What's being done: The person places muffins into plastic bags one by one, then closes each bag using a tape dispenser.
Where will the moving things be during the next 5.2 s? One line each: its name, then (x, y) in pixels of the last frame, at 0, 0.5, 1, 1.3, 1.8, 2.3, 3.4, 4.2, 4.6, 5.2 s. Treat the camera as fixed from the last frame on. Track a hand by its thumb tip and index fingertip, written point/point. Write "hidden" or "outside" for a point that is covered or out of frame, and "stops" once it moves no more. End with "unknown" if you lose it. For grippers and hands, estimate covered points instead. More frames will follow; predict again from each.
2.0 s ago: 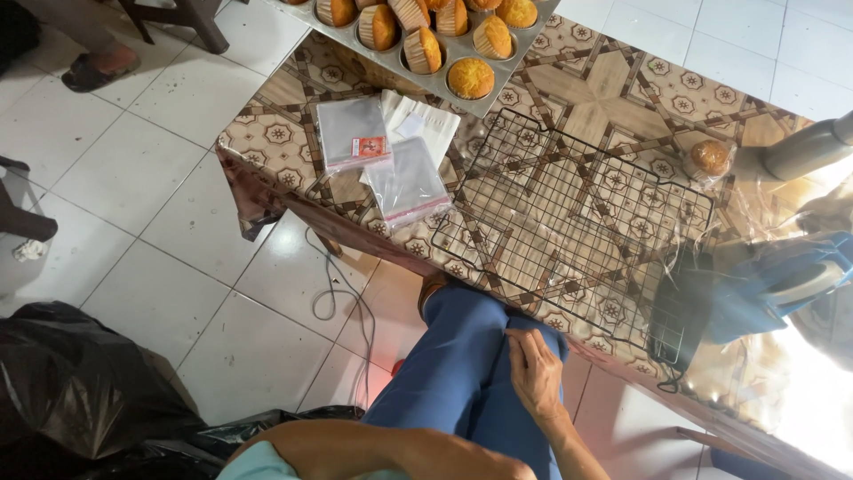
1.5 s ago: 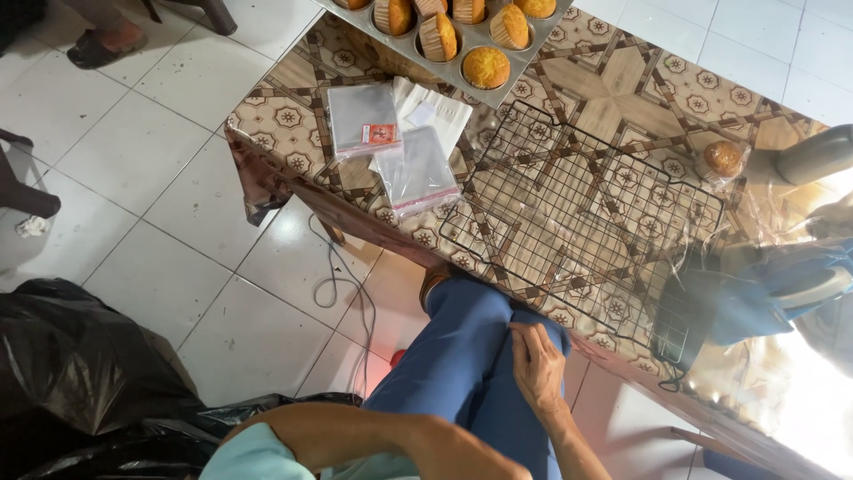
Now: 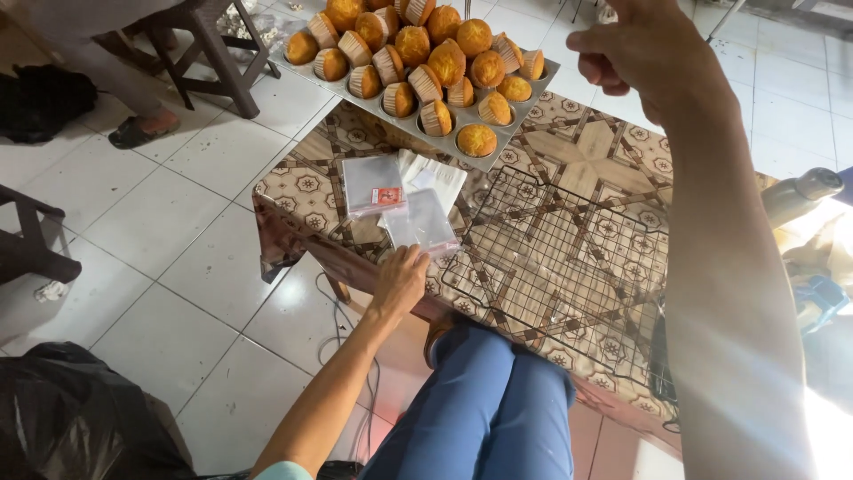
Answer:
clear plastic bag: hidden hidden hidden (423, 224) (424, 233) (462, 258) (564, 300) (580, 330) (574, 367) (514, 358)
left hand: (422, 267)/(427, 258) (431, 268)/(425, 261) (429, 261)/(423, 264) (431, 263)/(427, 266) (427, 264)/(431, 263) (432, 266)/(433, 254) (528, 281)/(528, 296) (543, 320)/(550, 303) (535, 311)/(537, 318) (520, 334)/(521, 339)
right hand: (578, 50)/outside (516, 254)/(501, 241) (442, 279)/(434, 267) (441, 273)/(433, 260) (444, 267)/(443, 270) (489, 244)/(480, 244) (640, 307)/(608, 316) (586, 349)/(576, 337) (558, 374)/(550, 348) (639, 377)/(607, 357)

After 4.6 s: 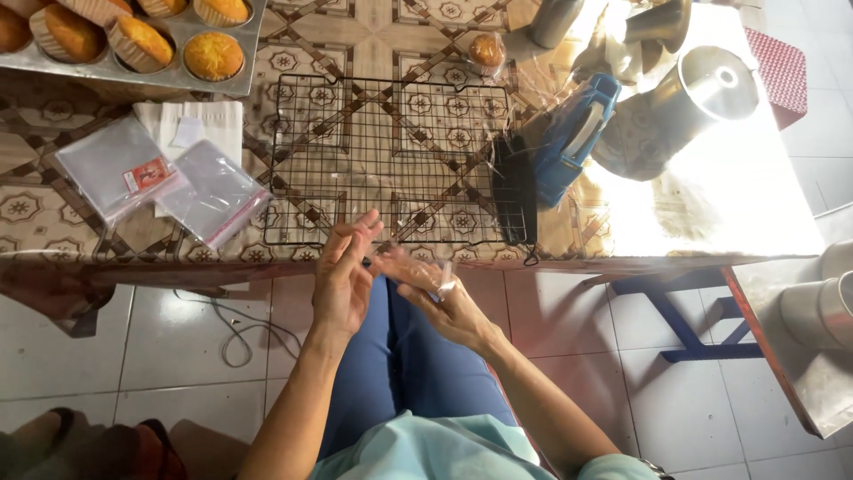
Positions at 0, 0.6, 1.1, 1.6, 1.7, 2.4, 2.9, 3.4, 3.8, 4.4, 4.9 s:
clear plastic bag: (413, 269) (369, 284) (394, 325) (395, 320) (398, 322) (394, 312) (390, 310) (389, 322) (388, 338) stops
muffin wrapped in plastic: (486, 52) (486, 52) (487, 54) (488, 53) (491, 54) (507, 2) (511, 42) (501, 41) (479, 61) stops
left hand: (357, 232)/(365, 238) (364, 257)/(367, 262) (394, 285)/(412, 285) (398, 277)/(402, 290) (401, 278)/(405, 290) (399, 277)/(401, 287) (390, 274)/(400, 284) (395, 283)/(402, 292) (398, 294)/(404, 300) (399, 295)/(400, 307) (391, 296)/(397, 305)
right hand: (394, 288)/(378, 266) (461, 254)/(432, 247) (502, 36)/(503, 29) (521, 23)/(512, 27) (507, 25)/(514, 37) outside (525, 22)/(536, 21) (514, 16)/(526, 27) (484, 88)/(475, 83) (454, 159)/(440, 149) (431, 118)/(422, 89)

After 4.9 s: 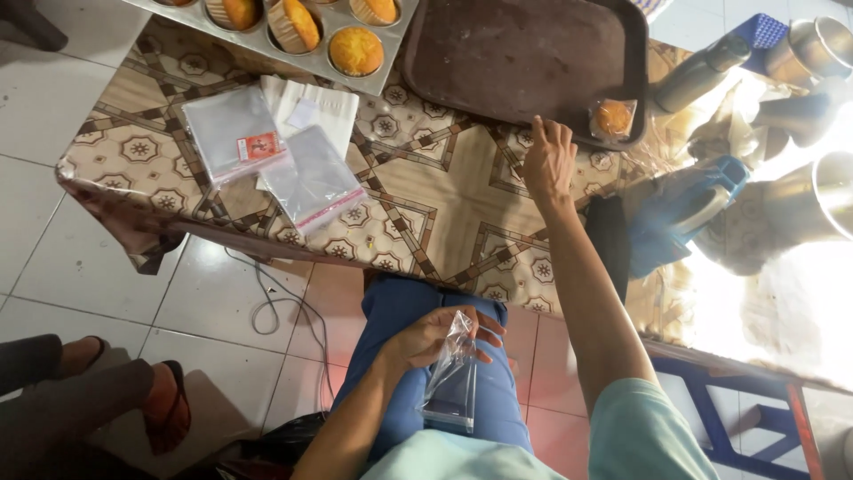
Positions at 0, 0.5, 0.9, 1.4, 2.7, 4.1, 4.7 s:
clear plastic bag: (452, 373) (452, 370) (457, 368) (462, 352) (388, 379) (357, 299) (333, 306)
black wire cooling rack: hidden hidden hidden hidden (554, 163) (481, 216) (481, 216)
left hand: (470, 327)/(471, 337) (469, 328)/(472, 339) (474, 328)/(476, 332) (467, 312)/(477, 332) (408, 346)/(408, 348) (325, 256)/(330, 263) (301, 270)/(307, 271)
right hand: (535, 151)/(536, 121) (538, 145)/(536, 119) outside outside (635, 244)/(653, 202) (463, 302)/(445, 301) (461, 318)/(445, 315)

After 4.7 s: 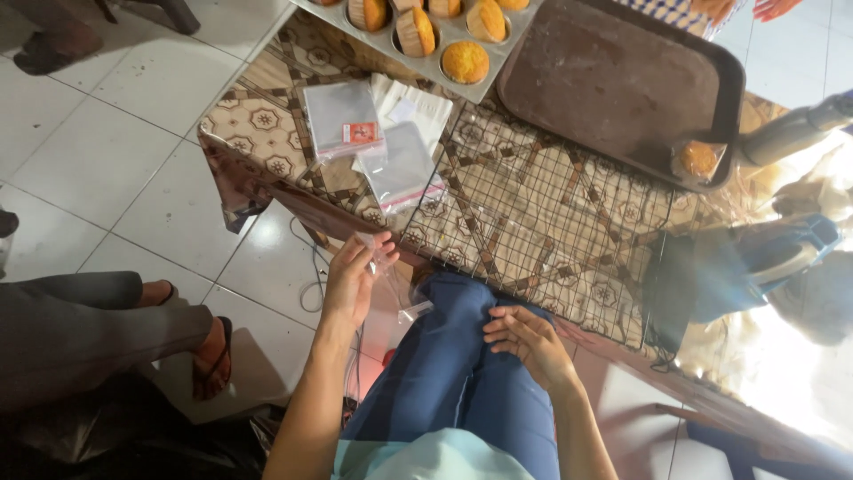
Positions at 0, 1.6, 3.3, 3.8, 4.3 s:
clear plastic bag: (396, 280) (456, 386) (461, 381) (456, 392) (460, 393)
black wire cooling rack: (544, 227) (553, 235) hidden (737, 78) (722, 90)
left hand: (375, 241)/(379, 243) (482, 344)/(483, 355) (482, 348)/(484, 358) (484, 357)/(487, 374) (487, 361)/(503, 374)
right hand: (508, 318)/(491, 313) (564, 281)/(539, 286) unknown

